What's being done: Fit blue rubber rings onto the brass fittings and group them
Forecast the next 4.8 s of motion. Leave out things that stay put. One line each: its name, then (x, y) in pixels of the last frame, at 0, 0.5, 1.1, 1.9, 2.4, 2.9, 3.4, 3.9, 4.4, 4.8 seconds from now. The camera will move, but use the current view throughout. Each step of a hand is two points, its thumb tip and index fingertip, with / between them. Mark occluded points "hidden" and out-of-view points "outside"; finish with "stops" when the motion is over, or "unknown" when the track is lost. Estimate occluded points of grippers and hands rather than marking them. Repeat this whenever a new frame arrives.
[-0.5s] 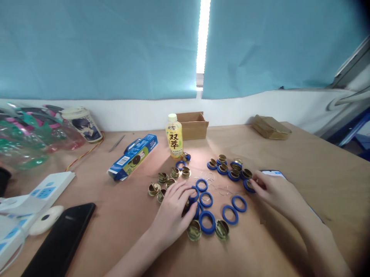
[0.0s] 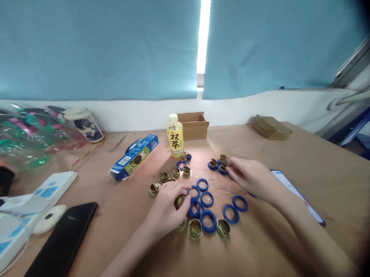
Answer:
brass fitting: (180, 201) (182, 199) (183, 192) (190, 197) (192, 194) (195, 193) (195, 193) (195, 195) (197, 202) (196, 200)
blue rubber ring: (202, 185) (202, 184) (203, 174) (194, 192) (194, 190) (195, 190) (195, 192) (195, 194) (196, 200) (196, 202)
left hand: (188, 196)/(194, 193) (190, 197)/(192, 203) (183, 185)/(182, 188) (190, 191)/(189, 197) (191, 192)/(190, 195) (191, 197)/(194, 185) (190, 196)/(192, 189) (188, 199)/(189, 197) (192, 208)/(192, 203) (191, 207)/(193, 205)
right hand: (229, 169)/(232, 174) (211, 187)/(202, 190) (211, 180)/(207, 180) (200, 192)/(197, 194) (196, 201)/(195, 189) (203, 191)/(197, 187) (202, 193)/(197, 191) (203, 197)/(197, 194) (204, 201)/(199, 200) (203, 202)/(202, 203)

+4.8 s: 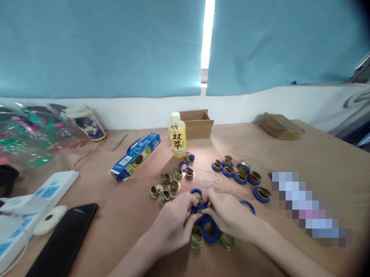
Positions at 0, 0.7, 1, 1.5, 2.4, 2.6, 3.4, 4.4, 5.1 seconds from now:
brass fitting: (199, 205) (199, 203) (199, 201) (198, 199) (198, 201) (198, 200) (199, 199) (195, 198) (196, 204)
blue rubber ring: (199, 207) (199, 202) (199, 200) (198, 197) (198, 199) (199, 201) (199, 201) (195, 196) (196, 203)
left hand: (193, 212)/(196, 211) (191, 207)/(194, 205) (194, 205)/(195, 201) (195, 204)/(195, 199) (197, 204)/(193, 204) (196, 204)/(193, 203) (195, 205)/(197, 208) (199, 208)/(198, 188) (200, 211)/(199, 195)
right hand: (206, 207)/(205, 208) (205, 204)/(201, 203) (205, 200)/(198, 197) (204, 200)/(199, 198) (203, 205)/(203, 202) (202, 206)/(205, 202) (206, 204)/(207, 205) (204, 206)/(201, 209) (212, 181)/(218, 182)

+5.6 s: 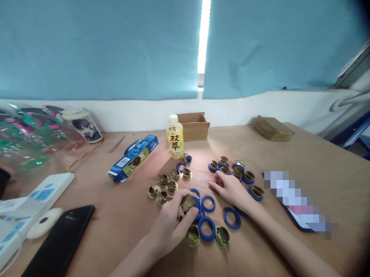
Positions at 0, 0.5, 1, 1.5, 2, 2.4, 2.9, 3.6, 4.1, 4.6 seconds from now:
brass fitting: (188, 204) (188, 196) (193, 193) (196, 196) (196, 196) (197, 197) (197, 197) (195, 200) (196, 202) (193, 204)
blue rubber ring: (193, 205) (193, 198) (192, 193) (195, 196) (194, 195) (195, 196) (195, 196) (194, 199) (196, 201) (196, 204)
thin wire clip: (206, 183) (204, 181) (205, 185) (201, 190) (199, 195) (200, 195) (199, 196) hidden hidden hidden
left hand: (194, 208)/(194, 199) (192, 200)/(195, 192) (189, 190)/(191, 185) (195, 193)/(194, 189) (196, 196)/(194, 190) (196, 197)/(194, 192) (197, 197)/(195, 191) (194, 195)/(196, 193) (193, 201)/(193, 199) (195, 206)/(194, 202)
right hand: (210, 182)/(218, 185) (205, 181)/(214, 191) (210, 183)/(213, 191) (205, 191)/(205, 198) (199, 204)/(203, 203) (202, 198)/(205, 201) (202, 200)/(205, 204) (198, 208)/(202, 214) (199, 209)/(202, 217) (197, 213)/(204, 220)

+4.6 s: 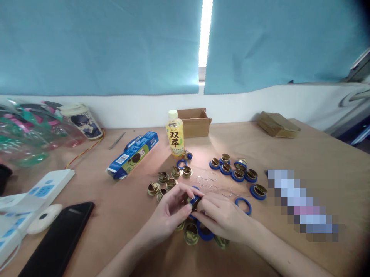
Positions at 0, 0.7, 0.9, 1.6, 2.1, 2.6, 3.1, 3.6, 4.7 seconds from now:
left hand: (194, 205)/(193, 201) (189, 197)/(190, 196) (192, 200)/(190, 198) (199, 208)/(196, 202) (201, 212)/(197, 198) (202, 213)/(197, 198) (196, 218)/(198, 198) (194, 208)/(198, 198) (196, 214)/(201, 198)
right hand: (196, 212)/(203, 219) (197, 208)/(206, 206) (199, 208)/(205, 208) (205, 205)/(210, 210) (205, 208)/(212, 212) (207, 206)/(213, 211) (197, 211)/(200, 206) (199, 203)/(204, 206) (201, 203)/(197, 201)

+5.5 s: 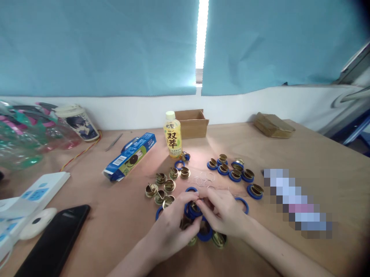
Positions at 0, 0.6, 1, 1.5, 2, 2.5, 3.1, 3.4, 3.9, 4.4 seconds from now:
brass fitting: (195, 205) (198, 200) (218, 171) (220, 178) (223, 175) stops
blue rubber ring: (194, 208) (198, 203) (217, 174) (219, 180) (222, 177) (223, 176) stops
blue rubber ring: hidden hidden (207, 203) (207, 203) (207, 203) (207, 203) (206, 203) (206, 203) (206, 193) (201, 189)
left hand: (194, 217)/(198, 198) (195, 211)/(196, 195) (188, 202)/(194, 201) (185, 201)/(191, 195) (188, 204)/(194, 196) (189, 200)/(192, 198) (168, 182)/(170, 186) (170, 183)/(172, 185) (166, 178)/(170, 179) (170, 180)/(172, 182)
right hand: (199, 203)/(195, 202) (203, 195)/(200, 198) (222, 167)/(225, 175) (222, 171)/(227, 178) (225, 172)/(228, 175) (210, 190)/(206, 186) (210, 210)/(203, 202) (210, 210)/(206, 202) (207, 199)/(206, 191) (202, 196)/(199, 184)

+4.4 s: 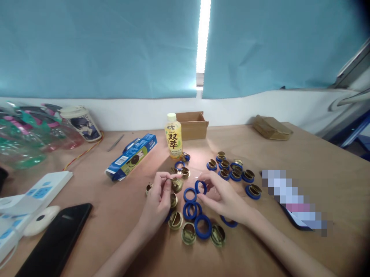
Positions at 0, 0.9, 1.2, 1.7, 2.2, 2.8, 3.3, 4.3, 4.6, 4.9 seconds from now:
brass fitting: (176, 185) (190, 195) (192, 194) (195, 195) (196, 197) (197, 192) (195, 196) (196, 197) (194, 193) (193, 194)
blue rubber ring: (201, 188) (194, 195) (195, 194) (196, 194) (196, 196) (197, 192) (196, 193) stops
left hand: (171, 179)/(173, 182) (190, 194)/(191, 196) (192, 196)/(195, 197) (191, 197)/(197, 196) (192, 195)/(200, 191) (191, 193)/(192, 182) (193, 195)/(193, 181) (193, 195)/(192, 182) (191, 193)/(191, 181) (190, 194)/(189, 182)
right hand: (202, 195)/(198, 184) (195, 205)/(190, 189) (196, 204)/(191, 188) (195, 204)/(190, 189) (196, 204)/(190, 191) (195, 202)/(188, 185) (196, 202)/(188, 188) (194, 205)/(188, 187) (197, 200)/(189, 184) (200, 202)/(189, 184)

